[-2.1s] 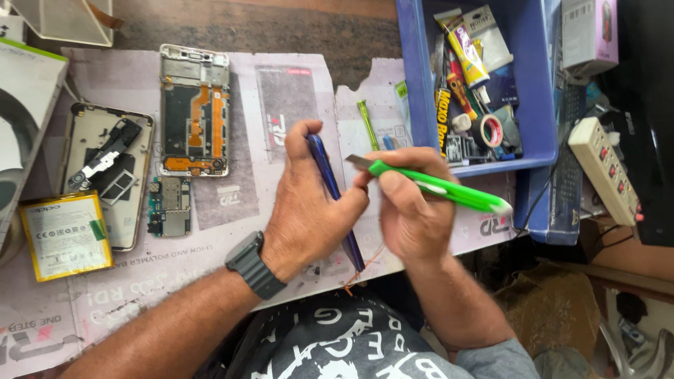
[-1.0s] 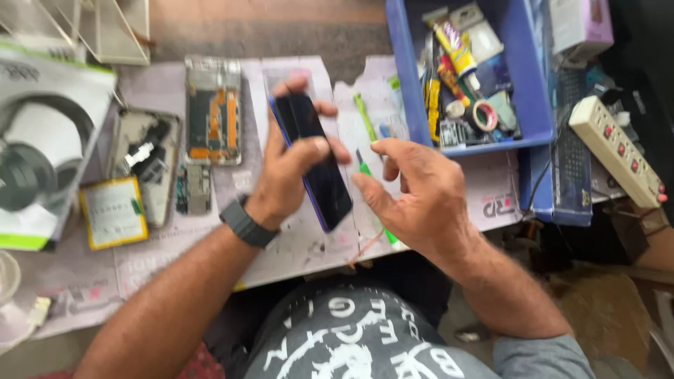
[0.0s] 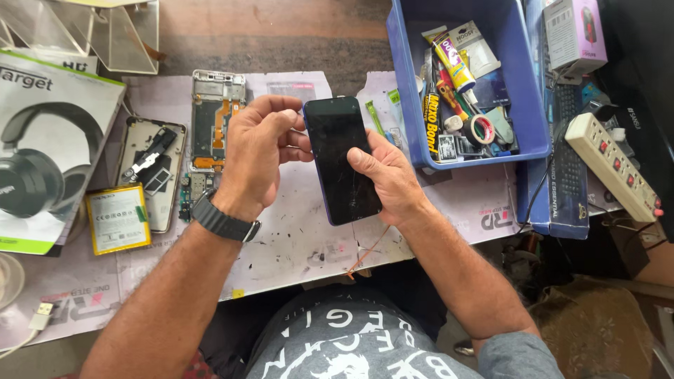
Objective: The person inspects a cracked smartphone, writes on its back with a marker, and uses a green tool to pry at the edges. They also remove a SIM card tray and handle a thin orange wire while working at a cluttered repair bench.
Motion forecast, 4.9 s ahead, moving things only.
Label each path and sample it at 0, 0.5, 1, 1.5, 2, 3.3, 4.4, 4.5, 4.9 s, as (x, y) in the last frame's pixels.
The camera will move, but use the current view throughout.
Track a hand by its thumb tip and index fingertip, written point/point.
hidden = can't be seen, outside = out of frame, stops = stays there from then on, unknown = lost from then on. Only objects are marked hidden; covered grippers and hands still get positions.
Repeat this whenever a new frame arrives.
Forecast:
left hand: (290, 116)/(301, 109) (302, 122)/(305, 109) (299, 129)/(296, 113) (304, 120)/(309, 130) (301, 122)/(308, 130) (300, 121)/(306, 131) (298, 119)/(300, 128) stops

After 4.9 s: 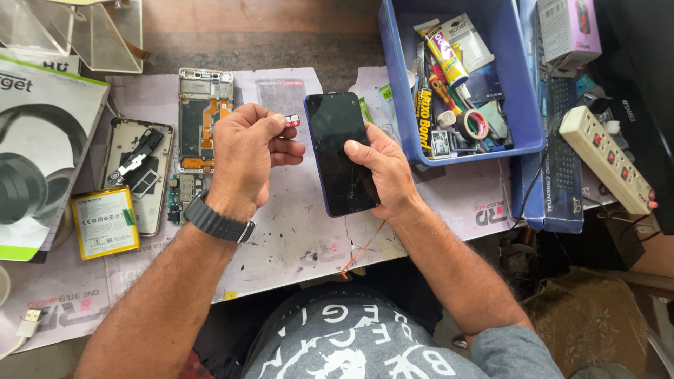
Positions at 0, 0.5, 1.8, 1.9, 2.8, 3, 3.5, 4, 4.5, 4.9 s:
blue smartphone with cracked screen: (341, 154) (342, 152) (342, 154) (344, 154) (342, 175) (321, 166) (308, 171) (299, 176) stops
SIM card tray: (289, 121) (287, 118) (280, 98) hidden hidden hidden hidden hidden hidden (334, 127)
left hand: (280, 116)/(282, 124) (277, 114)/(280, 123) (254, 90)/(274, 106) (242, 88)/(270, 108) (318, 136)/(311, 112) (280, 115)/(283, 102) (298, 135)/(294, 130) (299, 290)/(297, 290) (145, 338)/(140, 326) (134, 317)/(146, 306)
right hand: (350, 143)/(338, 126) (351, 141)/(340, 128) (351, 145)/(340, 127) (352, 144)/(340, 126) (362, 199)/(320, 139) (330, 177)/(333, 121) (317, 179)/(338, 142) (310, 232)/(317, 221) (294, 255)/(305, 242) (295, 262)/(310, 250)

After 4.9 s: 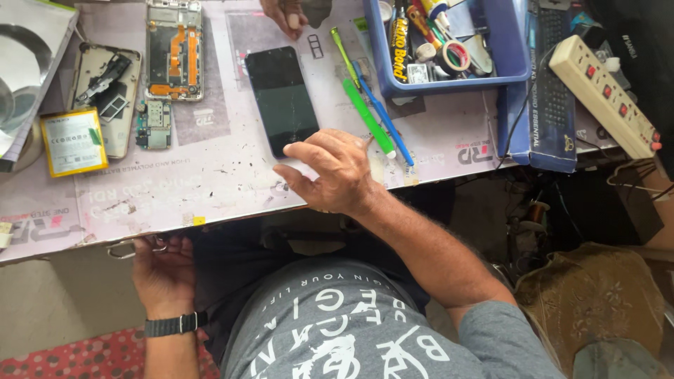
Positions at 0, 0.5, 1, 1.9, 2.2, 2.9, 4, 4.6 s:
wooden drawer with metal handle: hidden hidden hidden hidden (183, 239) (171, 285) (149, 314) (149, 314)
rubber-banded bundle of black phones: hidden hidden hidden hidden hidden (172, 233) (172, 233) (199, 253)
left hand: (133, 243)/(146, 237) (105, 250)/(127, 241) (117, 243)/(136, 245) (114, 266)/(139, 268) (115, 262)/(141, 262) (140, 328)/(164, 310) (101, 305)/(73, 310) (174, 262)/(182, 238)
right hand: (275, 165)/(289, 148) (279, 161)/(291, 147) (281, 156)/(290, 143) (285, 153)/(293, 148) (290, 142)/(299, 146) (295, 138)/(309, 132) (228, 247)/(235, 225) (295, 240)/(282, 234)

